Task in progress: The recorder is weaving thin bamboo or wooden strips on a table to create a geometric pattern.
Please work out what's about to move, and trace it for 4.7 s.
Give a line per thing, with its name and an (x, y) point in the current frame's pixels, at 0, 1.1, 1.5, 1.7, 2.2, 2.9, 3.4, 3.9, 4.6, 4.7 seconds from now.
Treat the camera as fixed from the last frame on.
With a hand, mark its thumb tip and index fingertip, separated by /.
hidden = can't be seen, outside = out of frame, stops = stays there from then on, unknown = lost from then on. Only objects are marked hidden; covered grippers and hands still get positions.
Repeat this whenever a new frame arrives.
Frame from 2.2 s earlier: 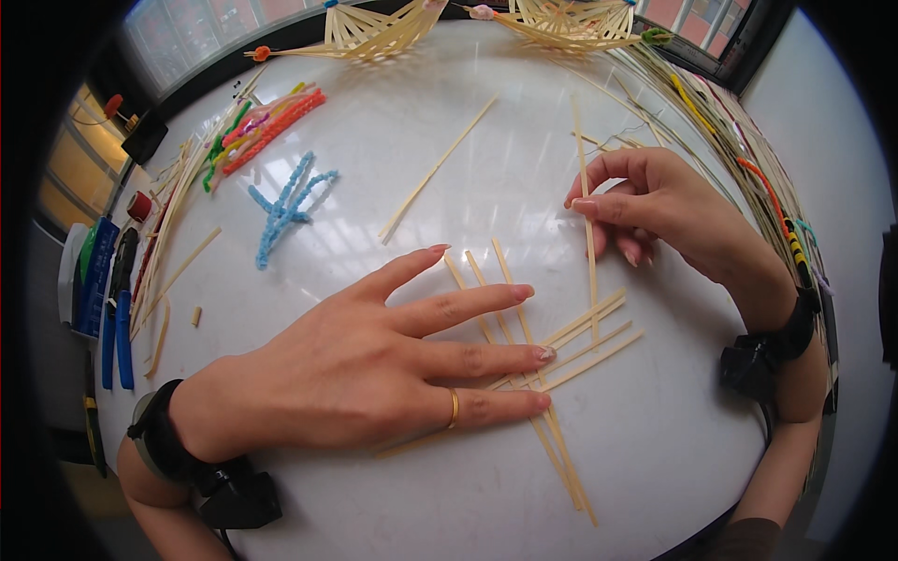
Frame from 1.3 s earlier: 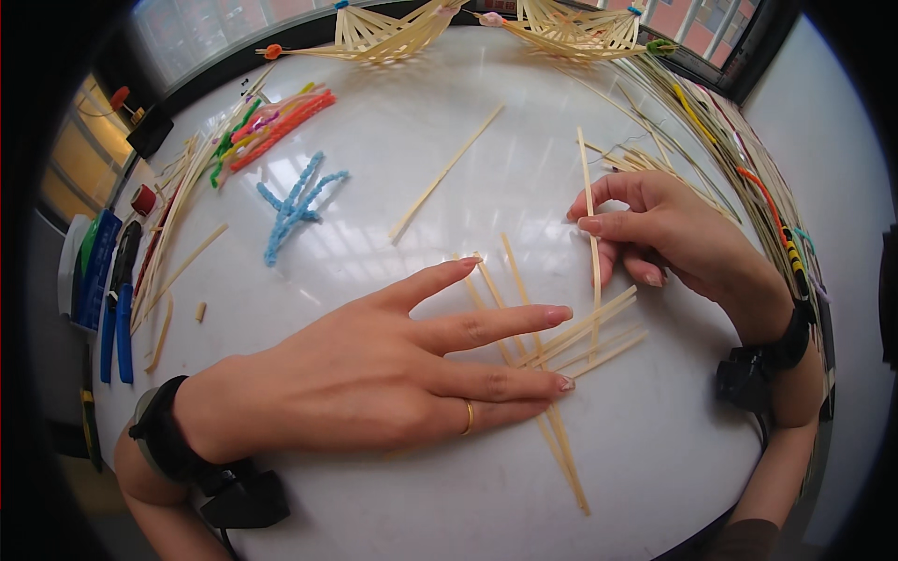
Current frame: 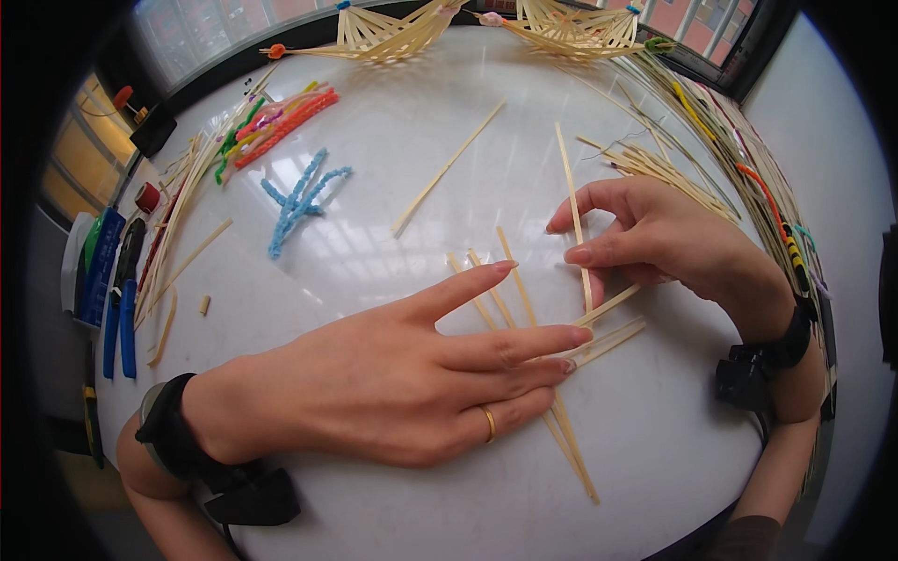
woven bamboo strip lattice: (530, 360) (532, 349) (532, 357) (539, 353) (545, 345) (538, 354) stops
thin bamboo strip: (579, 241) (579, 251) (570, 278) (574, 298) (569, 301) (571, 343) (569, 343) (567, 343) (561, 346) (562, 349)
left hand: (487, 403)/(532, 396) (479, 395)/(550, 380) (479, 397)/(555, 383) (480, 379)/(553, 369) (475, 398)/(565, 379) (476, 402)/(559, 390) (481, 409)/(558, 389) (471, 406)/(560, 400) stops
right hand: (574, 255)/(557, 241) (574, 304)/(590, 292) (586, 324)/(565, 219) (580, 374)/(560, 246) (584, 380)/(560, 246) (595, 398)/(554, 255) (567, 422)/(543, 253) (584, 423)/(554, 251) (567, 424)/(554, 242) (580, 391)/(563, 230)

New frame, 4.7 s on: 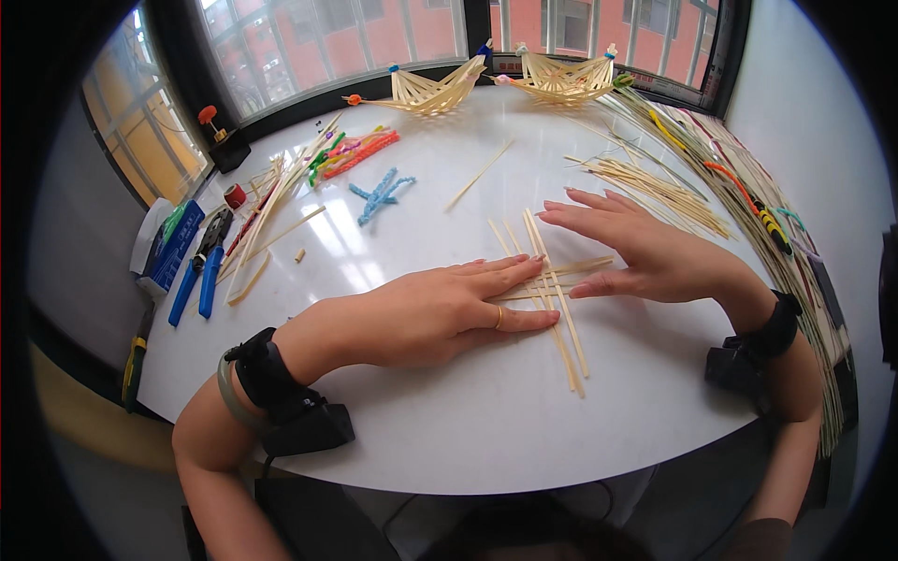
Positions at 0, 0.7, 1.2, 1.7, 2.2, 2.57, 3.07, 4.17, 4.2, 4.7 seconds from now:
left hand: (495, 334)/(558, 322) (487, 333)/(556, 328) (489, 331)/(557, 326) (496, 335)/(557, 327) (490, 341)/(552, 329) (494, 370)/(556, 344) (486, 360)/(551, 344) (492, 310)/(551, 281) (493, 315)/(551, 286) (495, 325)/(553, 296)
right hand: (576, 317)/(551, 207) (569, 346)/(552, 234) (584, 373)/(555, 250) (579, 306)/(550, 226) unknown

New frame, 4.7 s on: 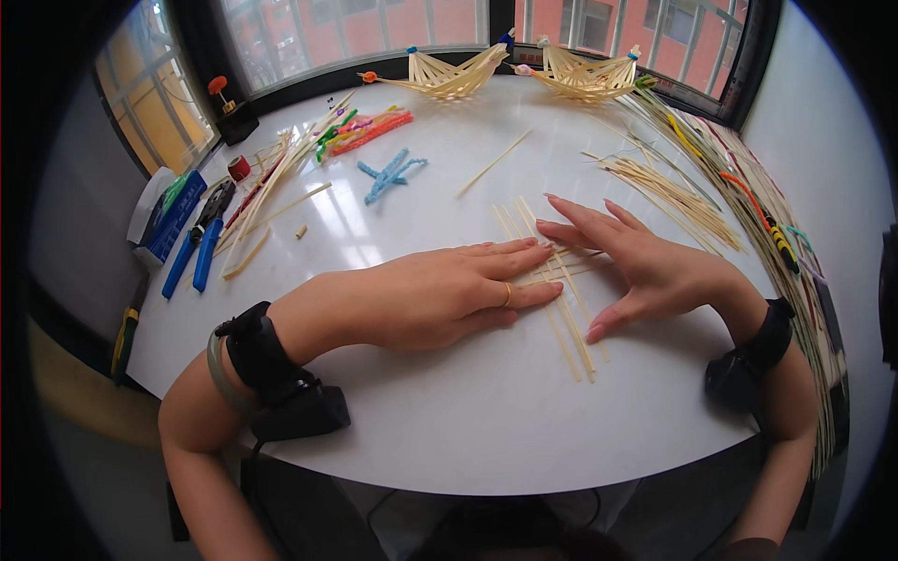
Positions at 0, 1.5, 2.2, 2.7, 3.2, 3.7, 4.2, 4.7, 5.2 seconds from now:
woven bamboo strip lattice: (554, 271) (542, 267) (549, 272) (560, 266) (548, 293) (558, 301) (556, 282) (559, 270) (548, 263)
thin bamboo strip: (567, 275) (571, 281) (571, 282) (586, 281) (576, 298) (588, 307) (586, 289) (588, 279) (571, 274)
left hand: (500, 318)/(562, 293) (495, 294)/(545, 224) (501, 362)/(531, 270) (490, 236)/(491, 210) (517, 309)/(509, 305) (533, 309)/(526, 320) (528, 342)/(535, 316) (522, 282)/(522, 314) (497, 262)/(498, 274)
right hand: (586, 345)/(555, 198) (609, 354)/(569, 205) (592, 363)/(569, 243) (589, 285)/(585, 252) (586, 315)/(579, 280) (585, 278)/(588, 290) (587, 253)/(586, 264) (594, 245)/(584, 250) (590, 278)/(583, 256)

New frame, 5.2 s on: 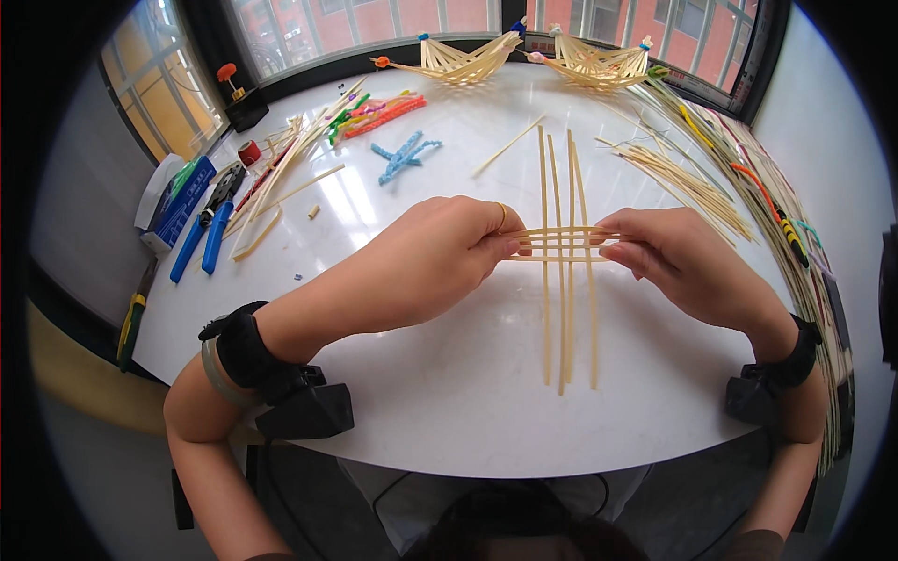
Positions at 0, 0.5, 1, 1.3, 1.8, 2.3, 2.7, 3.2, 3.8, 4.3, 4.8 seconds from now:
woven bamboo strip lattice: (565, 244) (565, 241) (573, 258) (573, 280) (572, 287) stops
thin bamboo strip: (588, 255) (587, 252) (597, 274) (594, 289) (592, 300) stops
left hand: (515, 242)/(515, 254) (518, 248)/(512, 249) (523, 258)/(512, 269) (526, 283)/(569, 267) (488, 311)/(578, 325) (468, 317)/(572, 330) (464, 321)/(570, 334) (462, 315)/(570, 334) (461, 327)/(571, 335) (481, 322)/(568, 330) (472, 319)/(567, 329)
right hand: (607, 260)/(599, 239) (602, 264)/(607, 250) (602, 253)/(602, 266) (601, 266)/(605, 263) (610, 353)/(573, 215) (594, 369)/(574, 201) (598, 334)/(568, 215) (595, 331)/(568, 234) (592, 342)/(580, 241) (591, 334)/(576, 243) (588, 334)/(577, 238)

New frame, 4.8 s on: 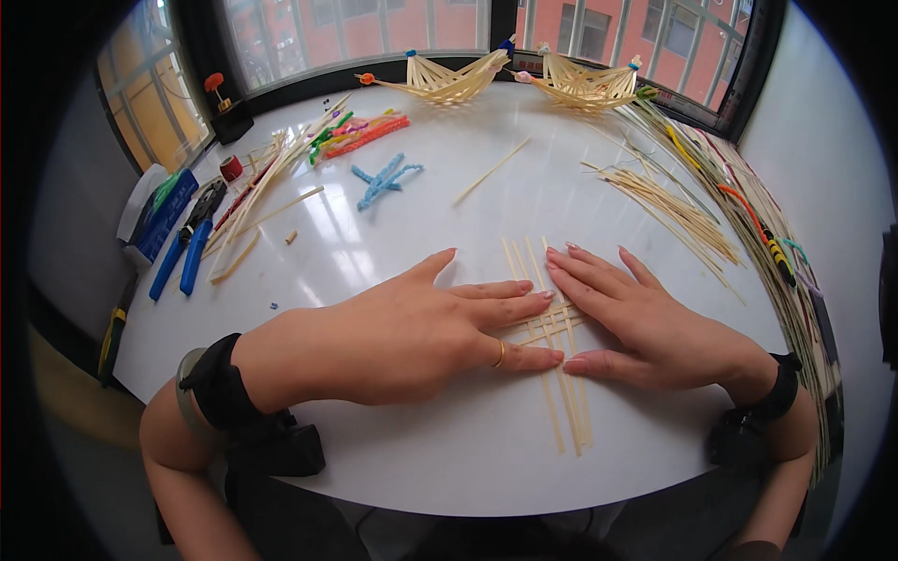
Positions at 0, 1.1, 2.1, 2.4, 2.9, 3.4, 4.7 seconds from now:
woven bamboo strip lattice: (549, 324) (553, 323) (546, 329) (544, 333) (550, 332) (561, 337) (531, 251)
left hand: (451, 353)/(549, 363) (448, 344)/(550, 366) (485, 368)/(507, 345) (495, 369)/(506, 351) (502, 338)/(506, 325) (510, 330)/(502, 323) (508, 257)/(507, 264)
right hand: (570, 369)/(560, 269) (583, 329)/(557, 245) (581, 361)/(570, 317) (580, 355)/(578, 320) (579, 356)/(577, 310) (578, 348)/(581, 297) (615, 183)/(569, 213)

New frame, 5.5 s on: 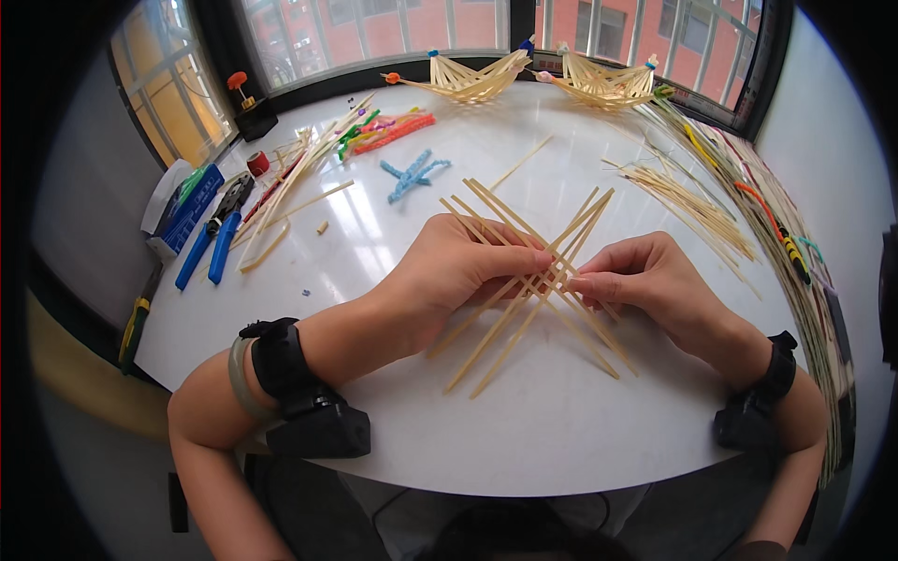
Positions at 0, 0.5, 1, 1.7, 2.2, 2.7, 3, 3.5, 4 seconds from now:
woven bamboo strip lattice: (550, 273) (549, 281) (552, 280) (549, 280) (555, 287) stops
left hand: (546, 251)/(546, 258) (545, 260)/(543, 260) (547, 264)/(546, 261) (552, 252)/(552, 260) (557, 255)/(552, 268) (558, 256)/(553, 268) (563, 261)/(554, 272) stops
right hand: (577, 283)/(567, 289) (568, 293)/(570, 300) (565, 284)/(565, 297) (567, 281)/(566, 292) (580, 248)/(570, 260) (581, 250)/(570, 260) (581, 252)/(568, 261) (581, 253)/(571, 264) (581, 247)/(565, 255)

